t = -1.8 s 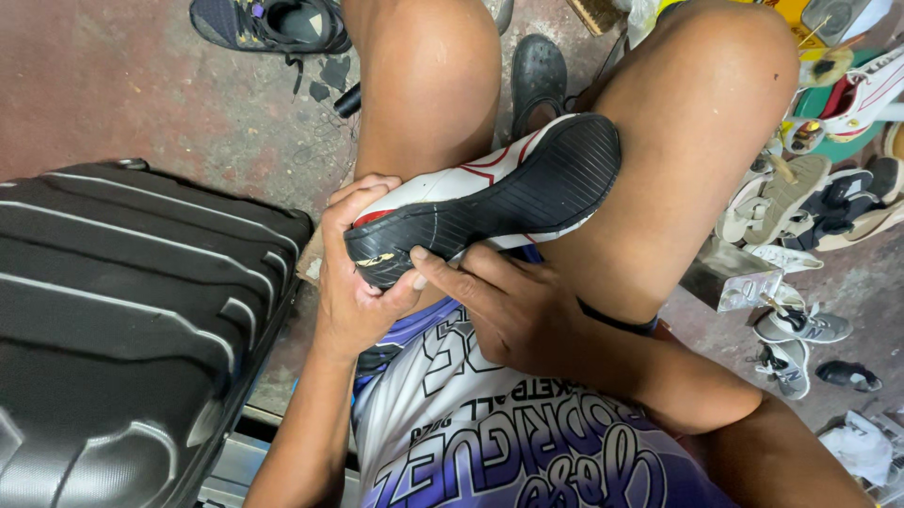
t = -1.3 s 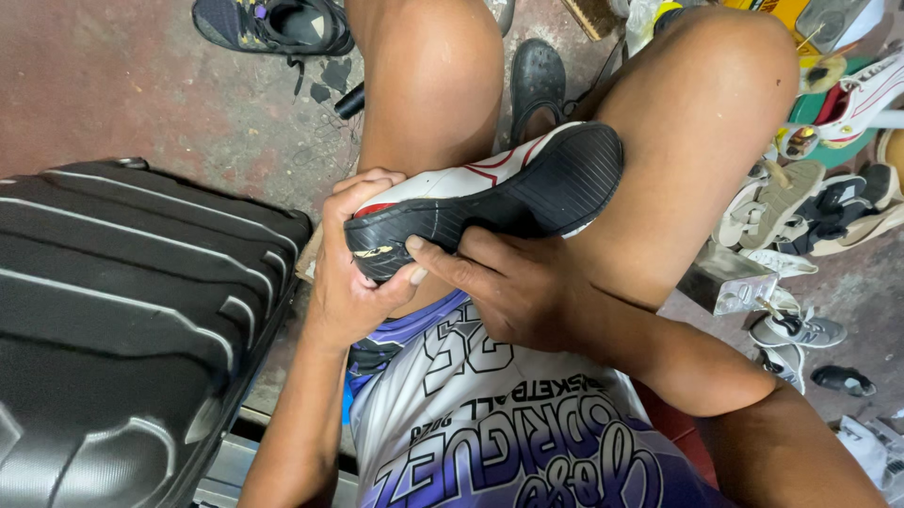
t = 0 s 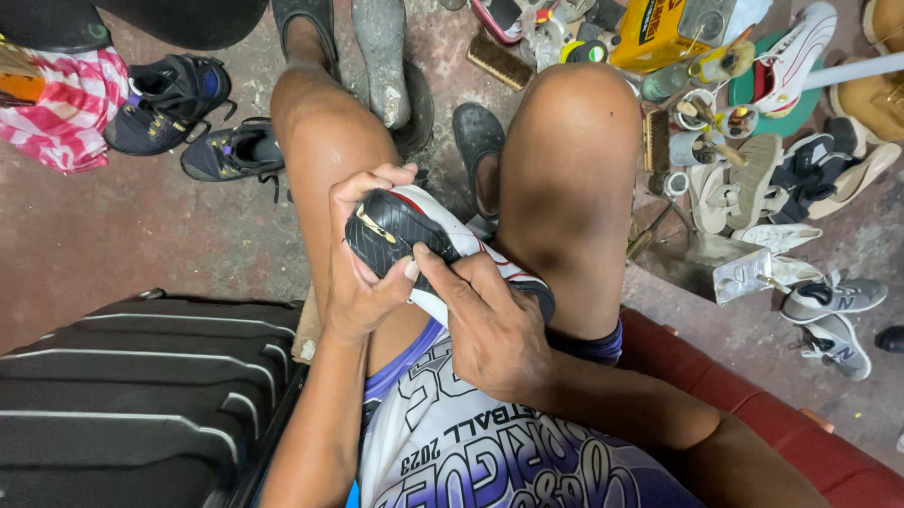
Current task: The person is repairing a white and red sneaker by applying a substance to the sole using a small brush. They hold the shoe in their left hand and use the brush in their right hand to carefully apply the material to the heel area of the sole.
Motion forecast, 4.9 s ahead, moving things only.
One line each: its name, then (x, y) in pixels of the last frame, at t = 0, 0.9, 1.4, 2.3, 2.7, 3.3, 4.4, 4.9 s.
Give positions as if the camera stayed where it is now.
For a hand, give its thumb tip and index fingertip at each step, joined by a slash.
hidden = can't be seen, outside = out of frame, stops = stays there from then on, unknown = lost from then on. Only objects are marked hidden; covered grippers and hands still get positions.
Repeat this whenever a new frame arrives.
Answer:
white and red sneaker with black sole: (431, 247) (424, 252) (423, 254) (394, 253) (381, 239) (384, 236) (392, 249) (414, 255)
left hand: (421, 263)/(383, 190) (421, 272)/(382, 202) (422, 276)/(384, 203) (410, 290)/(352, 183) (422, 269)/(330, 188) (413, 264)/(357, 181) (430, 274)/(352, 199) (453, 284)/(375, 193)
right hand: (452, 300)/(429, 249) (444, 303)/(415, 251) (441, 302)/(410, 251) (458, 308)/(411, 271) (429, 309)/(395, 283) (431, 299)/(388, 260) (454, 322)/(404, 280) (528, 293)/(520, 255)

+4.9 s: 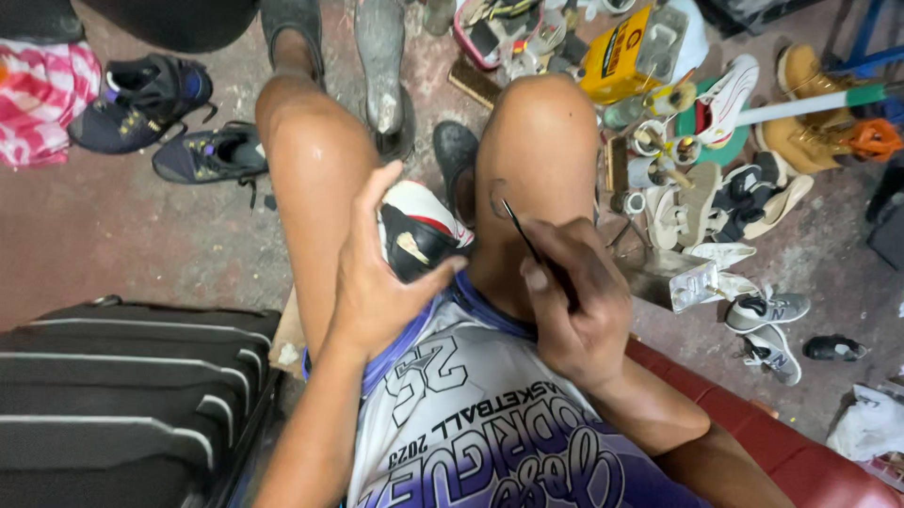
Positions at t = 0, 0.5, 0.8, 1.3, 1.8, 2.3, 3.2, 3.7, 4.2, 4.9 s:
white and red sneaker with black sole: (421, 233) (413, 235) (409, 218) (412, 215) (414, 208) (442, 220) (397, 231) (400, 220) (403, 215) (403, 205)
small thin brush tool: (537, 254) (484, 259) hidden hidden hidden hidden (427, 207) (463, 269) (454, 271) (439, 259)
left hand: (457, 263)/(388, 171) (439, 260)/(381, 152) (437, 254)/(373, 147) (438, 250)/(375, 140) (442, 243)/(360, 129) (493, 270)/(471, 183) (328, 173)/(357, 139) (326, 169)/(350, 126) (326, 162)/(351, 124) (303, 151)/(346, 112)
right hand: (532, 263)/(526, 224) (482, 264)/(463, 226) (464, 271)/(439, 241) (462, 271)/(438, 236) (459, 273)/(434, 232) (467, 258)/(446, 221) (438, 217)/(423, 185) (453, 262)/(428, 229) (456, 266)/(425, 230) (441, 267)/(408, 219)

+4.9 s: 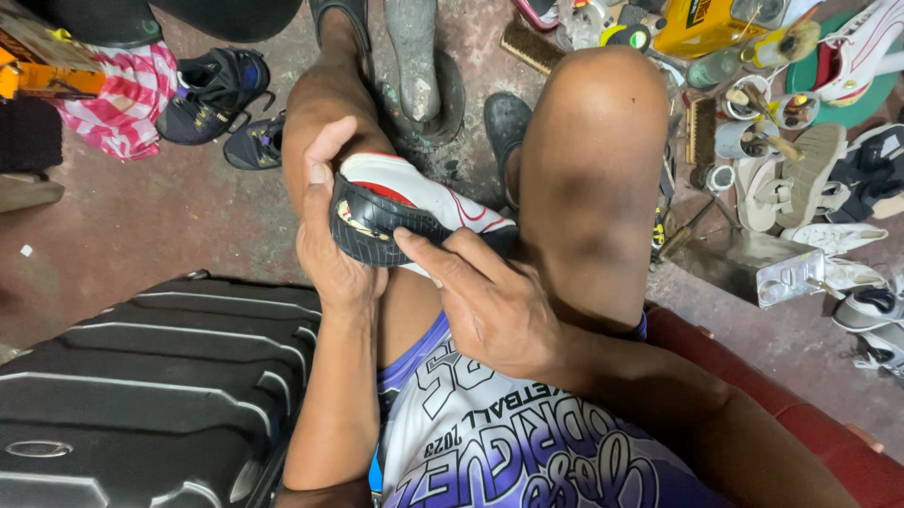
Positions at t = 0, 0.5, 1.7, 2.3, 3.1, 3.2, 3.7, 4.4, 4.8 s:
white and red sneaker with black sole: (410, 214) (417, 231) (427, 218) (431, 215) (419, 217) (417, 215) (442, 199) (448, 197) (448, 194)
small thin brush tool: (441, 275) (471, 250) (470, 284) (476, 280) (468, 285) (470, 284) (513, 268) (518, 262) (518, 256)
left hand: (303, 167)/(349, 122) (360, 187)/(375, 141) (359, 178)/(382, 140) (371, 191)/(383, 139) (368, 198)/(381, 152) (369, 199)/(383, 149) (404, 161)/(437, 137) (410, 166)/(436, 138) (409, 167)/(435, 137)
right hand: (446, 281)/(405, 237) (465, 257)/(453, 222) (476, 287)/(441, 248) (484, 283)/(449, 243) (478, 288)/(443, 249) (486, 288)/(446, 253) (501, 262)/(481, 231) (512, 260)/(489, 225) (513, 258)/(490, 219)

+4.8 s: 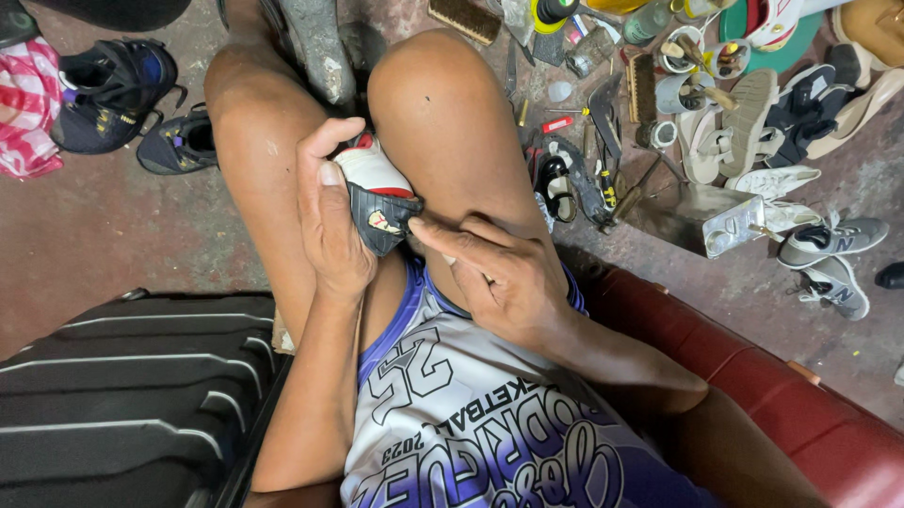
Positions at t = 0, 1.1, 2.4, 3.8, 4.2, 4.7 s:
left hand: (324, 169)/(353, 129) (330, 159)/(361, 122) (319, 166)/(331, 123) (338, 174)/(355, 141) (336, 176)/(356, 142) (332, 171)/(342, 137)
right hand: (452, 257)/(421, 220) (470, 257)/(416, 234) (457, 267)/(435, 238) (468, 260)/(441, 224) stops

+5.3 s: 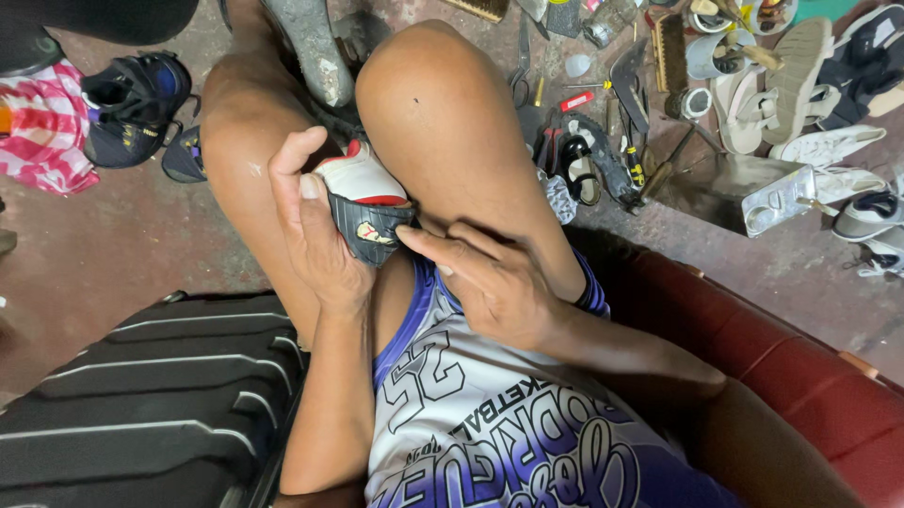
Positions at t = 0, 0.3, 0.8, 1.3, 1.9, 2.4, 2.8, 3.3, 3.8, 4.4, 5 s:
white and red sneaker with black sole: (366, 200) (368, 197) (370, 198) (370, 201) (370, 198) (370, 200) (371, 209) (370, 219) (365, 222) stops
left hand: (301, 182)/(316, 136) (304, 184)/(325, 146) (311, 190)/(326, 144) (314, 195)/(328, 150) (314, 190)/(335, 154) (315, 191)/(335, 150) (318, 186)/(347, 150) (324, 184)/(365, 144) (319, 189)/(356, 146) (313, 194)/(357, 154) (315, 195)/(337, 146)
right hand: (447, 267)/(409, 227) (451, 265)/(414, 225) (450, 270)/(414, 222) (442, 273)/(411, 223) (434, 271)/(407, 221) (448, 276)/(402, 223) (461, 266)/(411, 227) (454, 283)/(406, 245) (445, 285)/(399, 243) (446, 282)/(384, 245) (458, 266)/(394, 243)

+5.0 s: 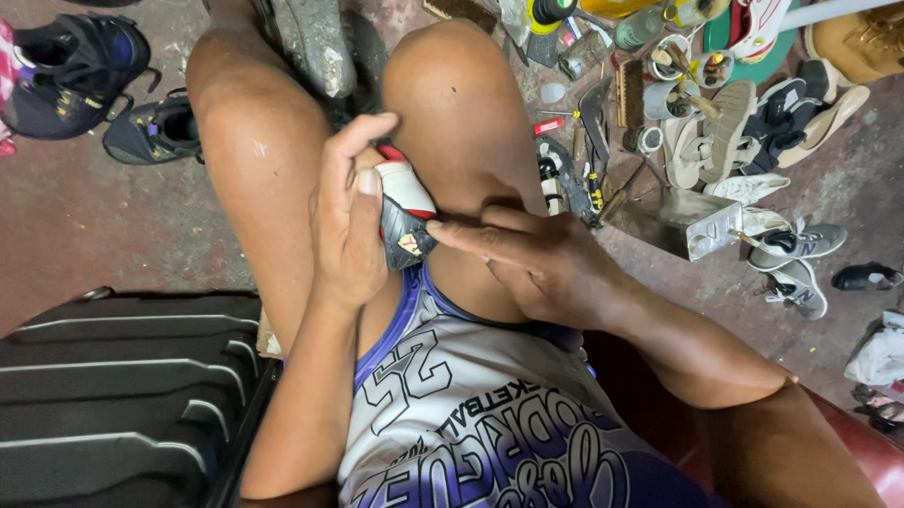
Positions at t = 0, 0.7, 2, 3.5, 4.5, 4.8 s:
white and red sneaker with black sole: (404, 206) (388, 207) (390, 198) (413, 231) (347, 222) (342, 214)
left hand: (366, 170)/(384, 126) (441, 230)/(354, 168) (435, 227)/(356, 163) (319, 86)/(381, 129) (243, 152)/(287, 128) (233, 156)/(276, 123)
right hand: (489, 255)/(438, 225) (469, 265)/(434, 231) (448, 227)/(418, 187) (443, 187)/(409, 131) (404, 258)/(371, 228) (401, 263)/(364, 234)

